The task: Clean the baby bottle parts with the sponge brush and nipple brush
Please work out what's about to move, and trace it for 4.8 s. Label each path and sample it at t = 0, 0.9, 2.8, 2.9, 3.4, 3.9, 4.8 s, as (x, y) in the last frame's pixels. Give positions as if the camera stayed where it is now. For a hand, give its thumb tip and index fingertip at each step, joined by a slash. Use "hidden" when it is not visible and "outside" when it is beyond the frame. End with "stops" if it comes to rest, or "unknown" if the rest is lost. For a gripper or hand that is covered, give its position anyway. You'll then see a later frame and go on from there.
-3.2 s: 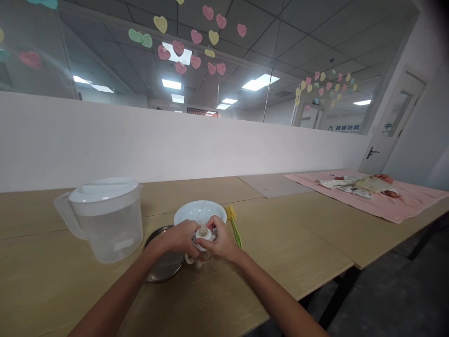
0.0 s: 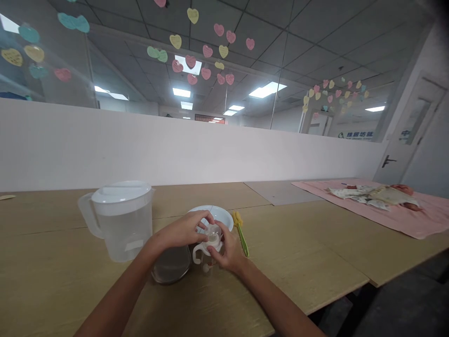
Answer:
clear bottle cap: (213, 233) (214, 234) (208, 239) (208, 235) (210, 235) (212, 236) (220, 223)
left hand: (208, 237)/(214, 226) (210, 239)/(213, 227) (209, 246)/(214, 233) (207, 246)/(212, 231) (209, 251)/(209, 230) (204, 256)/(212, 216) (208, 260)/(211, 240)

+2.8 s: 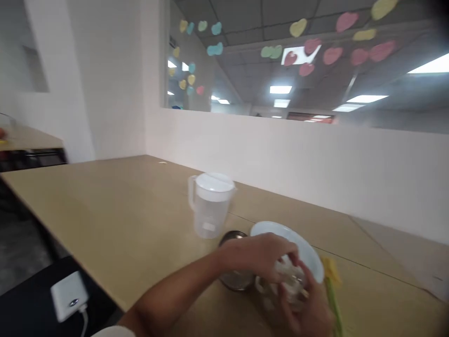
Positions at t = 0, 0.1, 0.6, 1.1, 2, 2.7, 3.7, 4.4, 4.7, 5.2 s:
clear bottle cap: (293, 278) (300, 272) (307, 282) (312, 292) (327, 277) hidden hidden hidden hidden hidden
white screw collar ring: hidden (288, 284) (288, 282) (289, 284) (291, 282) (290, 278) (287, 271) (285, 272) (287, 268) (321, 254)
clear silicone nipple: hidden hidden hidden (294, 274) (295, 271) (293, 269) (291, 263) (289, 263) (293, 260) (334, 254)
left hand: (290, 286)/(300, 273) (286, 283)/(298, 268) (288, 292)/(292, 263) (281, 295)/(300, 247) (281, 297)/(290, 274) (283, 298)/(287, 276) (279, 293)/(293, 277) (279, 298)/(294, 269) (281, 301)/(297, 269) (321, 267)/(316, 267)

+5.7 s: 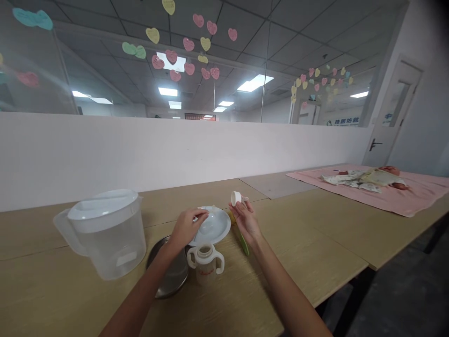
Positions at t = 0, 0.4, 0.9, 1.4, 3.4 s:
white screw collar ring: (236, 198) (220, 210) (211, 222) (208, 219) (191, 234)
clear silicone nipple: (226, 210) (228, 210) (218, 218) (218, 218) hidden
clear plastic pitcher: (110, 234) (110, 234) (110, 234) (110, 234) (129, 219)
left hand: (207, 214)/(210, 214) (210, 223)/(210, 210) (220, 227)/(221, 213) (215, 223)/(215, 214) (119, 192)/(103, 183)
right hand: (238, 204)/(240, 197) (220, 217)/(224, 206) (217, 218)/(215, 214) (223, 216)/(219, 213) (219, 227)/(216, 228)

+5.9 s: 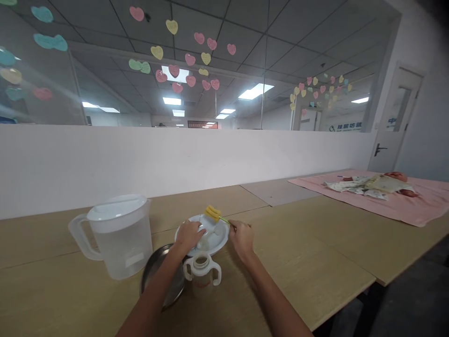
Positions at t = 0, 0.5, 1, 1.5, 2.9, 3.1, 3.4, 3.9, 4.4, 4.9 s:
clear silicone nipple: hidden hidden hidden hidden hidden hidden hidden (194, 212) (176, 222) (173, 256)
weighted bottle straw: (209, 233) (210, 234) (201, 236) (195, 222) (160, 278) (156, 272) stops
left hand: (206, 229)/(204, 227) (205, 235)/(207, 231) (202, 220)/(205, 224) (198, 208)/(200, 211) (176, 244)/(177, 247) (190, 236)/(192, 239) (205, 247)/(204, 246) (197, 212)/(198, 212) (177, 225)/(179, 224) (171, 254)/(170, 254)

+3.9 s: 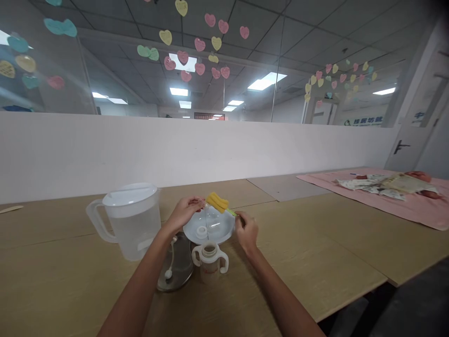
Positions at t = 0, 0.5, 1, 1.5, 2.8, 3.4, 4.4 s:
clear bottle cap: (215, 227) (215, 227) (215, 227) (215, 227) (215, 227) (214, 228) (209, 207)
white screw collar ring: (201, 231) (201, 231) (201, 231) (203, 232) (179, 246) stops
clear silicone nipple: (202, 202) (184, 211) (181, 243) hidden hidden hidden hidden
left hand: (205, 202)/(206, 202) (186, 214)/(187, 214) (179, 241)/(179, 240) (201, 234)/(202, 235) (184, 244)/(183, 243) (215, 232)/(215, 220) (211, 211)/(212, 198)

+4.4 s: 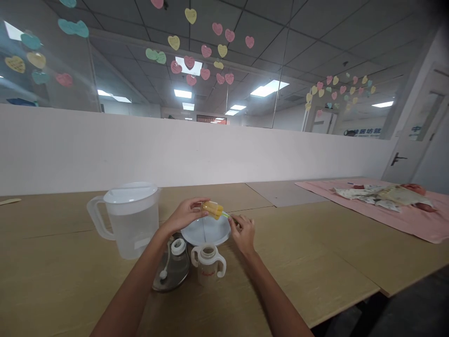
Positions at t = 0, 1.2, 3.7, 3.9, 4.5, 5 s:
clear bottle cap: (208, 208) (199, 214) hidden hidden hidden hidden
yellow sponge brush with green handle: (223, 213) (236, 224) (230, 218) stops
left hand: (210, 213)/(212, 200) (198, 216)/(204, 207) unknown
right hand: (231, 218)/(229, 220) (243, 233)/(240, 232) (236, 224)/(232, 222) (236, 224)/(232, 223) (236, 224)/(231, 223) (228, 219)/(224, 217)

